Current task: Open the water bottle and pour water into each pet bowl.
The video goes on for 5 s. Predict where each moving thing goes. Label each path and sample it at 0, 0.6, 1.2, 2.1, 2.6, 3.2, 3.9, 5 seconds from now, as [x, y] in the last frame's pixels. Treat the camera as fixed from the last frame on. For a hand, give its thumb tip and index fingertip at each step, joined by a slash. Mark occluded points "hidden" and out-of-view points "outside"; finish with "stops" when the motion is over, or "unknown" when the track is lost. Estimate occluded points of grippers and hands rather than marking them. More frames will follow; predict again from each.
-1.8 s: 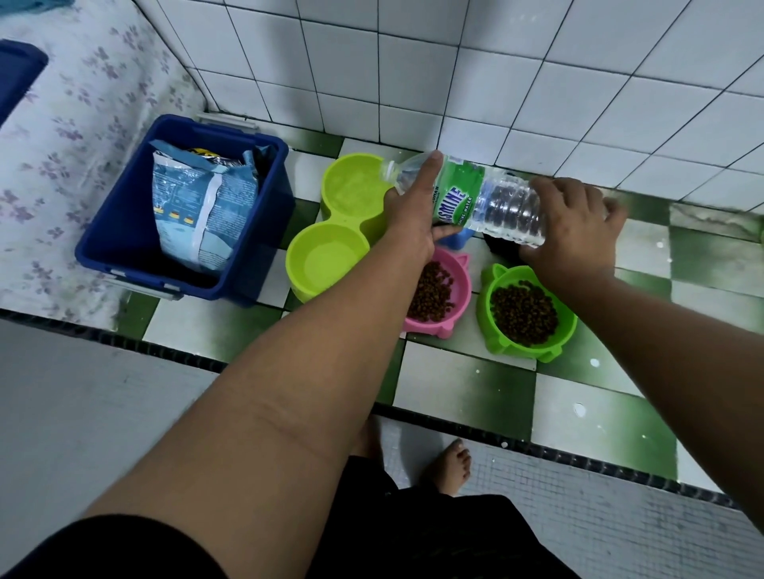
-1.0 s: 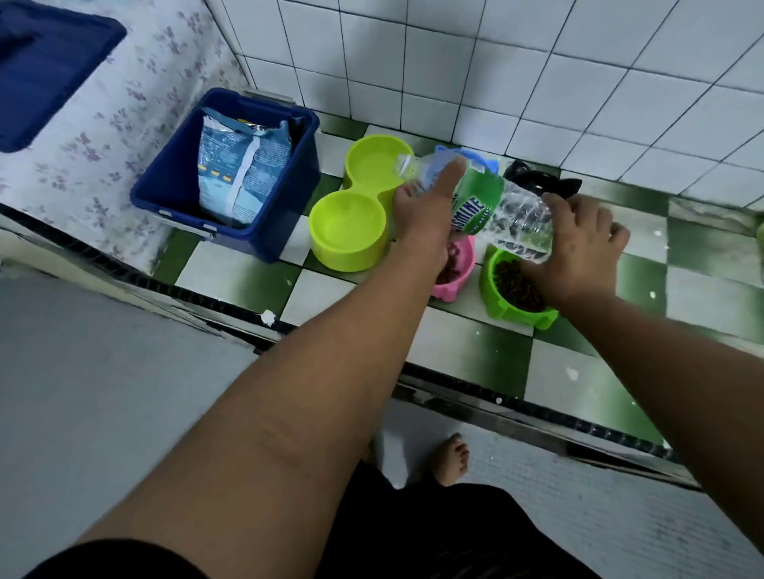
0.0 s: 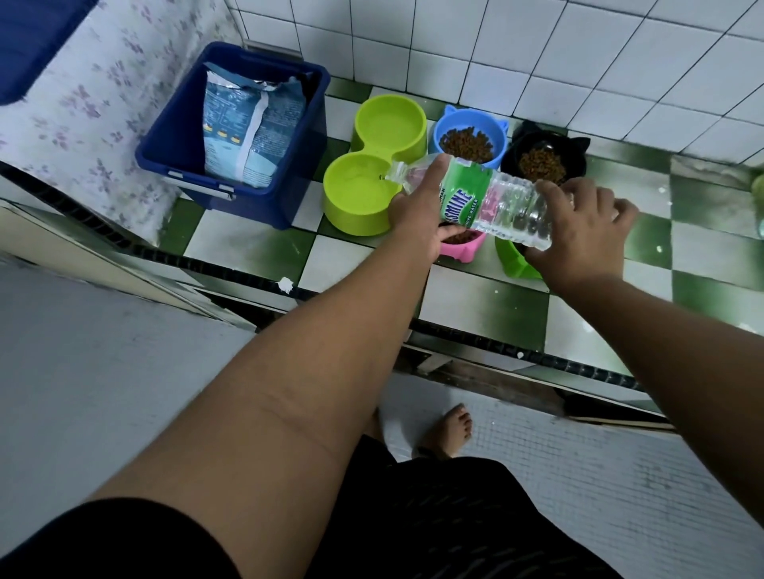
clear water bottle with green label: [483, 198] [484, 203] [482, 184] outside outside outside outside outside
white bottle cap: hidden hidden hidden hidden [737, 342] outside outside outside
left hand: [452, 160]/[432, 190] [452, 166]/[439, 195] [457, 141]/[422, 166] outside outside outside outside outside
right hand: [528, 251]/[545, 185] [532, 250]/[548, 186] [517, 245]/[540, 180] [761, 277]/outside [733, 342]/[739, 325] outside outside outside

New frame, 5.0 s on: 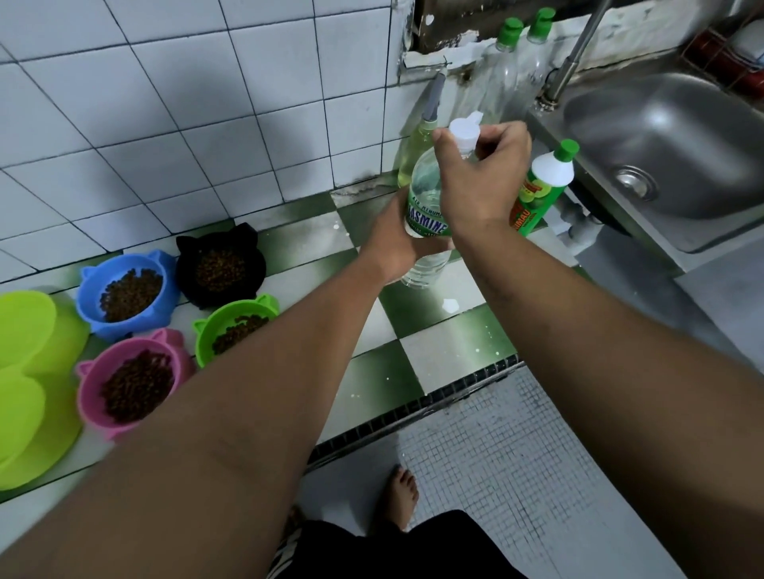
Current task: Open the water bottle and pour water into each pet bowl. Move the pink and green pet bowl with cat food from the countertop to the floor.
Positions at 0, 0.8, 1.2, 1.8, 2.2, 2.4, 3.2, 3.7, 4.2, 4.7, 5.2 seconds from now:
clear water bottle with green label: [430, 212] [421, 245] stops
pink cat-ear pet bowl: [134, 382] [137, 383] [148, 373] [161, 372] [106, 445] [41, 542] outside hidden hidden outside outside
green cat-ear pet bowl: [235, 331] [251, 336] [251, 336] [260, 343] [218, 375] [165, 427] outside hidden hidden outside outside
left hand: [449, 249]/[427, 203] [99, 386]/[87, 376] [128, 399]/[102, 400] [112, 406]/[101, 377] [38, 503]/[15, 474] outside unknown
right hand: [438, 130]/[479, 140] [245, 343]/[287, 328] [276, 346]/[288, 329] [280, 352]/[285, 322] [239, 385]/[238, 351] [190, 437]/[183, 401] outside unknown

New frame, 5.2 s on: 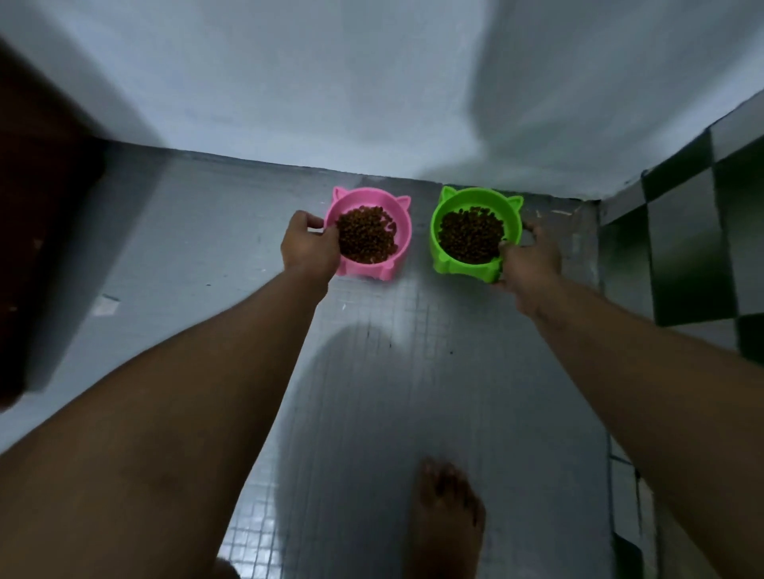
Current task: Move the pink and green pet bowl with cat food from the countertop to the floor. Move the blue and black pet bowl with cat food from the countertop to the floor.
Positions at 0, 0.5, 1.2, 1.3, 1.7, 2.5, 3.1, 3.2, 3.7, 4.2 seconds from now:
green cat-ear pet bowl: [475, 233] [458, 245] stops
left hand: [333, 229]/[324, 230] [326, 227]/[322, 229] [335, 222]/[320, 208] [343, 227]/[327, 202] unknown
right hand: [497, 246]/[513, 222] [479, 253]/[490, 236] [485, 244]/[505, 237] [485, 235]/[513, 226] unknown

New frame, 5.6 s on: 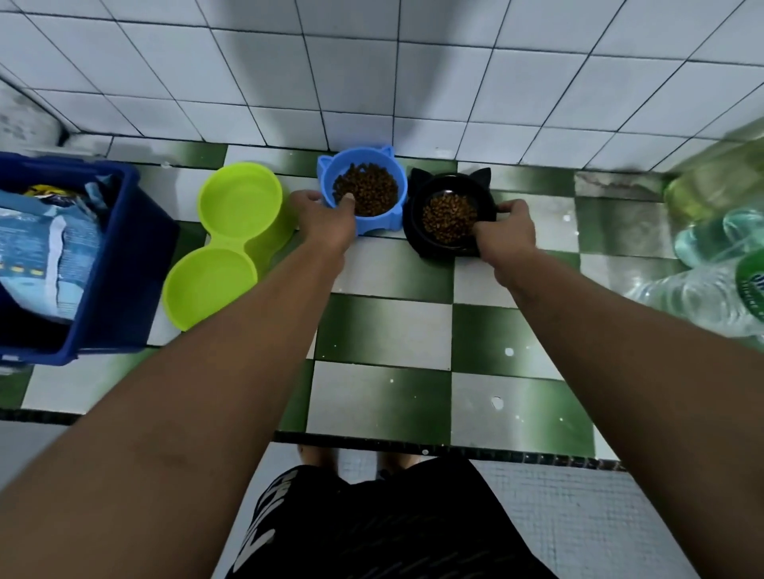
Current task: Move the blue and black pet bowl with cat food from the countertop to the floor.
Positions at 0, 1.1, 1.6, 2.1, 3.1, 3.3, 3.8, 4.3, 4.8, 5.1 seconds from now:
blue cat-ear pet bowl: [363, 187] [292, 265] outside outside outside outside outside outside stops
black cat-ear pet bowl: [449, 215] [427, 276] [53, 509] outside outside outside outside stops
left hand: [346, 198]/[321, 197] [230, 308]/[228, 270] outside outside outside outside outside outside outside outside
right hand: [482, 232]/[493, 212] [469, 320]/[489, 263] [107, 533]/[99, 466] outside outside outside outside outside outside outside

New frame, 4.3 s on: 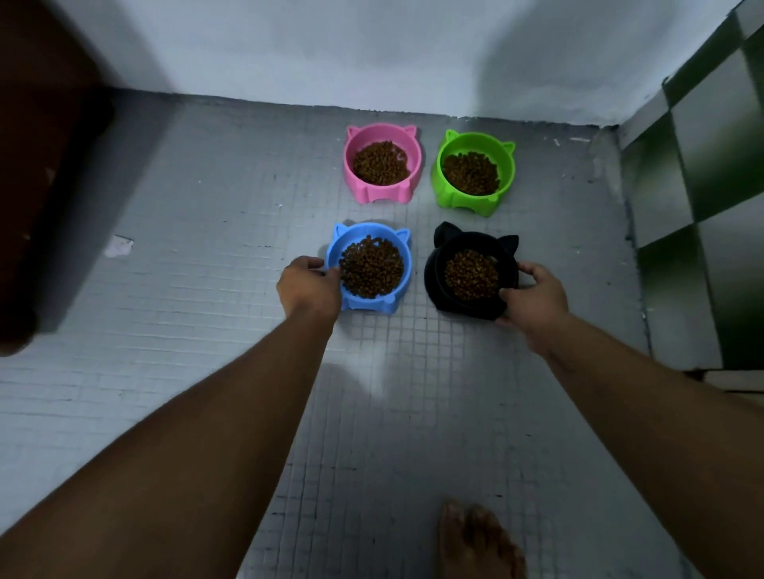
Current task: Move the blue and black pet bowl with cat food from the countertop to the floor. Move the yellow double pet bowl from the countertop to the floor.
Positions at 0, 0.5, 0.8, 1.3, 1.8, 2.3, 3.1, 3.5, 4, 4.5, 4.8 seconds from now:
left hand: [336, 267]/[324, 267] [304, 245]/[277, 226] unknown
right hand: [501, 296]/[511, 268] [621, 243]/[658, 202] unknown

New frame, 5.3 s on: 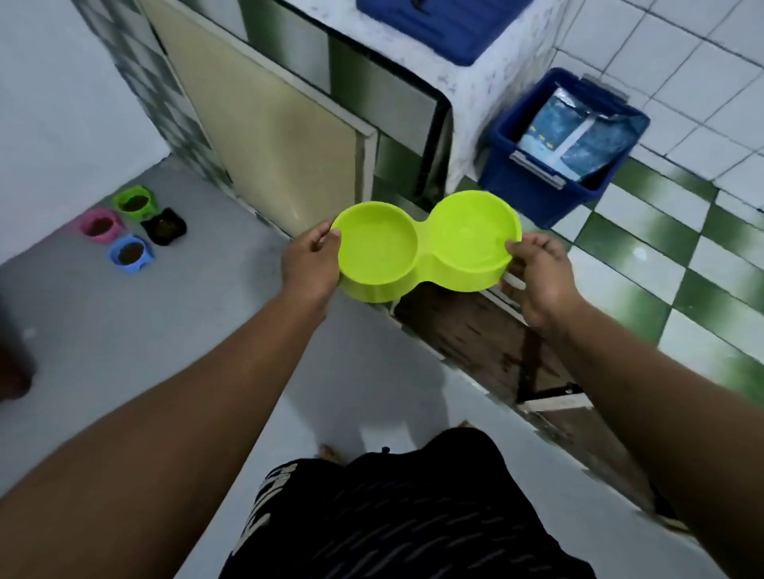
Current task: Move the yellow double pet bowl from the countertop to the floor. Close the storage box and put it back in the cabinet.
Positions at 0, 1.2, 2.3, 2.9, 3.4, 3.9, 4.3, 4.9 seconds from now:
yellow double pet bowl: [425, 241] [22, 214] [94, 288] [103, 293] [118, 295] [118, 295] [118, 295] hidden
left hand: [336, 231]/[336, 219] outside [71, 281]/[69, 293] [67, 273]/[68, 299] [7, 220]/outside outside outside outside
right hand: [506, 247]/[516, 240] outside [57, 244]/[45, 247] [64, 248]/[52, 247] [9, 186]/[5, 175] outside outside outside

